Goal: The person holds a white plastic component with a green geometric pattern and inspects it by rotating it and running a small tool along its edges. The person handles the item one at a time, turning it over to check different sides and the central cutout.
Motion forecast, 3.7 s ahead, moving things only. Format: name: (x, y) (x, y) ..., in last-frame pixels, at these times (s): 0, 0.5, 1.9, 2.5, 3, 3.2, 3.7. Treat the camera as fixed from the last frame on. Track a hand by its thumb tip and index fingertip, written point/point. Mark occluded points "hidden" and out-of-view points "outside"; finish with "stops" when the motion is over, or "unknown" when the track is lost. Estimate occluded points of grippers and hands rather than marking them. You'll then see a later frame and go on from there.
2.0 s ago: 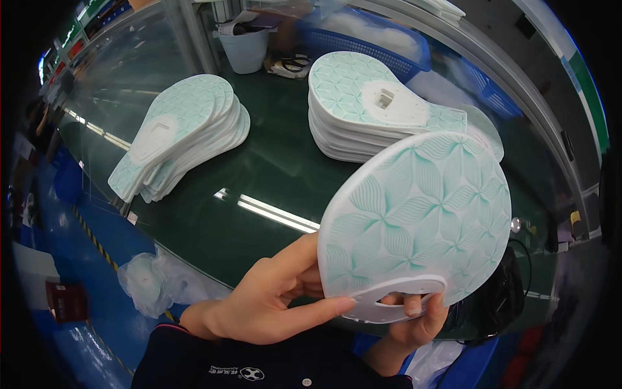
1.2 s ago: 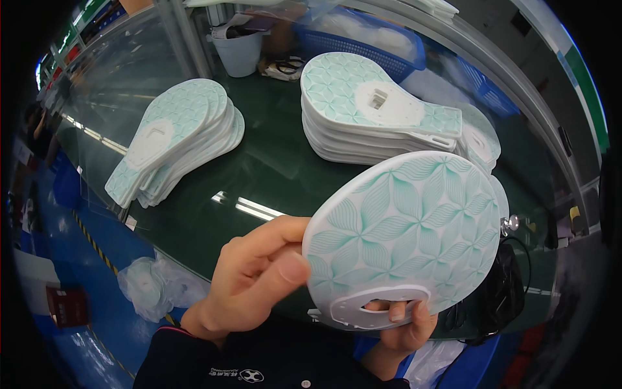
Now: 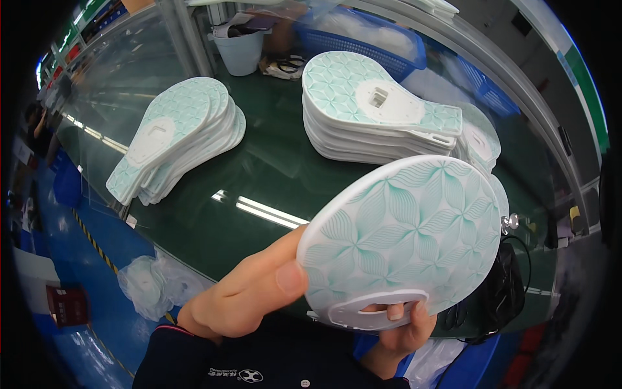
white plastic component with green pattern: (398, 243) (389, 237) (374, 242) (363, 224) (373, 215) (414, 192) (437, 211)
left hand: (307, 280)/(340, 219) (323, 316)/(332, 253) (305, 317)/(310, 259) (289, 302)/(275, 222) (274, 281)/(260, 194) (320, 304)/(329, 240) (326, 314)/(362, 296)
right hand: (423, 307)/(415, 275) (417, 307)/(410, 270) (399, 314)/(390, 262) (387, 312)/(369, 285) (424, 286)/(379, 250) (502, 231)/(461, 177) (532, 201)/(483, 141)

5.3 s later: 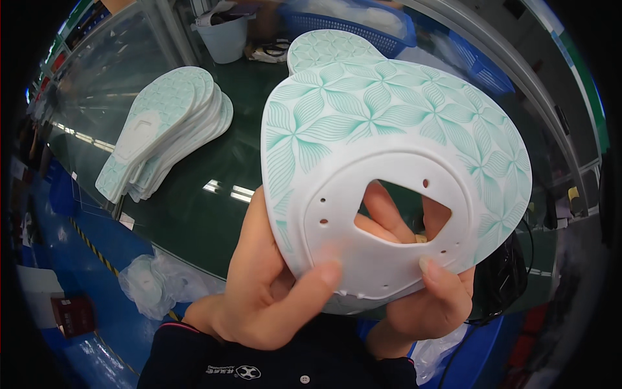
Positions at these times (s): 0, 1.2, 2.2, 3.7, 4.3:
white plastic component with green pattern: (389, 185) (343, 209) (339, 200) stops
small blade tool with tan grip: (420, 238) (421, 245) (404, 307) (447, 302) (417, 236)
left hand: (353, 270)/(312, 168) (326, 247)/(338, 206) (353, 276)/(374, 249) (346, 264)/(368, 238) (313, 245)/(344, 206)
right hand: (436, 290)/(434, 173) (421, 247)/(431, 247) (357, 297)/(399, 286) (428, 276)/(452, 279) (453, 305)/(404, 243)

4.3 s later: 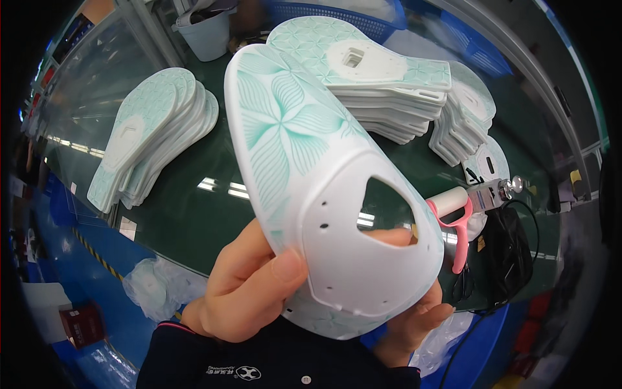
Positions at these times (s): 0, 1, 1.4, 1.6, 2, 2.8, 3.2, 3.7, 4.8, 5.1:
white plastic component with green pattern: (328, 199) (377, 194) (383, 202) (411, 201) (433, 196) (434, 206) (354, 225) (354, 236) (347, 225) (362, 233)
small blade tool with tan grip: (415, 231) hidden hidden hidden hidden hidden hidden (417, 233) (413, 232) (441, 239)
left hand: (294, 253)/(329, 205) (347, 288)/(349, 226) (337, 290)/(332, 197) (342, 323)/(355, 227) (326, 311)/(354, 249) (324, 322)/(357, 264) (328, 288)/(328, 233) (332, 280)/(333, 234) (315, 267)/(312, 212) (336, 293)/(330, 219)
right hand: (456, 308)/(402, 238) (425, 301)/(417, 252) (440, 293)/(425, 232) (495, 210)/(460, 153) (532, 165)/(476, 103) (529, 170)/(475, 114) (420, 197)/(389, 173) (424, 243)/(436, 234) (416, 239)/(425, 234) (438, 252)/(448, 248)

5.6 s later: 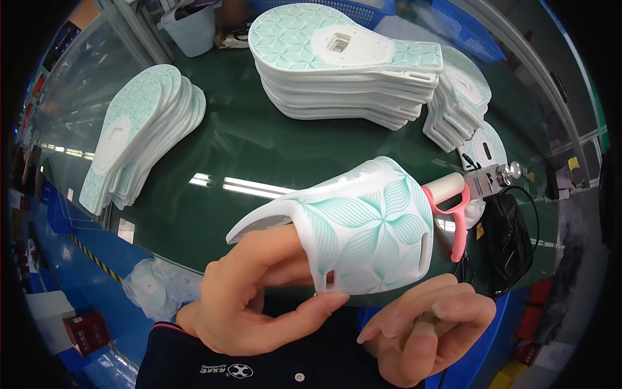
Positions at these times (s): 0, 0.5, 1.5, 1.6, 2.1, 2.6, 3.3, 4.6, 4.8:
white plastic component with green pattern: (358, 226) (357, 228) (359, 231) (358, 230) (360, 229) (360, 227) (365, 246) (335, 235) (341, 239)
small blade tool with tan grip: (425, 321) (404, 324) (405, 317) (401, 316) (403, 314) hidden hidden (408, 220) (417, 227)
left hand: (325, 296)/(309, 225) (331, 309)/(317, 242) (333, 308)/(321, 240) (334, 309)/(323, 241) (334, 305)/(325, 237) (334, 292)/(320, 223) (322, 305)/(324, 246) (322, 292)/(301, 212) (316, 305)/(300, 214)
right hand: (410, 314)/(440, 281) (367, 314)/(410, 311) (364, 306)/(404, 298) (362, 305)/(401, 297) (369, 301)/(406, 296) (410, 320)/(451, 305) (435, 252)/(402, 229) (356, 278)/(383, 265) (363, 288)/(394, 263)

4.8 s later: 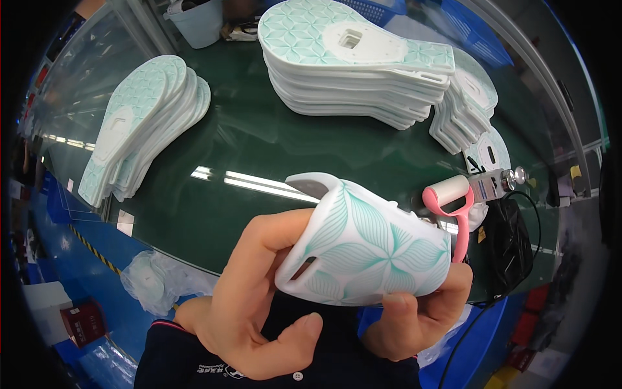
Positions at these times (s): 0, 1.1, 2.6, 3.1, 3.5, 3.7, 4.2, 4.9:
white plastic component with green pattern: (362, 243) (356, 239) (376, 246) (377, 246) (368, 237) (377, 239) (362, 248) (376, 251)
small blade tool with tan grip: (434, 233) (447, 250) (410, 316) (408, 314) (466, 274) (457, 259) (436, 229) (436, 229)
left hand: (334, 312)/(322, 215) (335, 302)/(335, 225) (353, 302)/(355, 245) (353, 301)/(356, 246) (346, 304)/(352, 228) (350, 309)/(356, 228) (342, 308)/(323, 219) (352, 322)/(343, 270)
right hand: (379, 294)/(413, 269) (455, 253)/(463, 248) (374, 300)/(413, 298) (379, 296)/(415, 298) (460, 257)/(470, 256) (460, 237)/(462, 234) (364, 324)/(394, 291) (454, 240)/(383, 210)

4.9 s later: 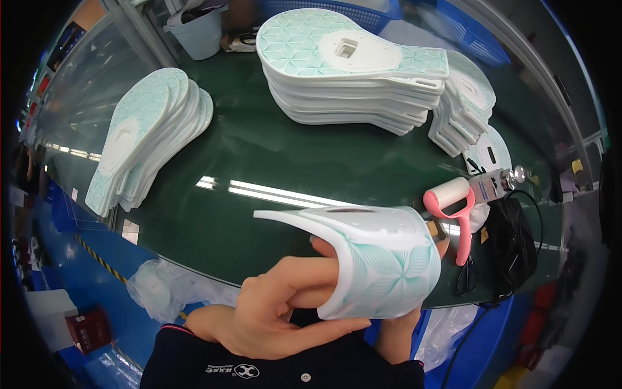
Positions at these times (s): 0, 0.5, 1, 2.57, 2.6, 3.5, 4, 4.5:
white plastic component with green pattern: (374, 255) (412, 189) (397, 210) (350, 233) (347, 240) (319, 258) (317, 265) (342, 265)
small blade tool with tan grip: (432, 229) (432, 229) (432, 229) (432, 229) (432, 229) (432, 229) (439, 232) (405, 299)
left hand: (352, 324)/(340, 274) (345, 308)/(316, 188) (310, 295)/(285, 219) (376, 284)/(406, 161) (375, 277)/(394, 176) (306, 249)/(305, 226) (310, 249)/(315, 227) (323, 276)/(324, 254)
right hand: (451, 242)/(381, 215) (460, 269)/(427, 186) (400, 300)/(416, 245) (348, 303)/(335, 287) (347, 303)/(334, 287) (404, 254)/(409, 233) (433, 234)/(440, 231) (375, 299)/(420, 278)

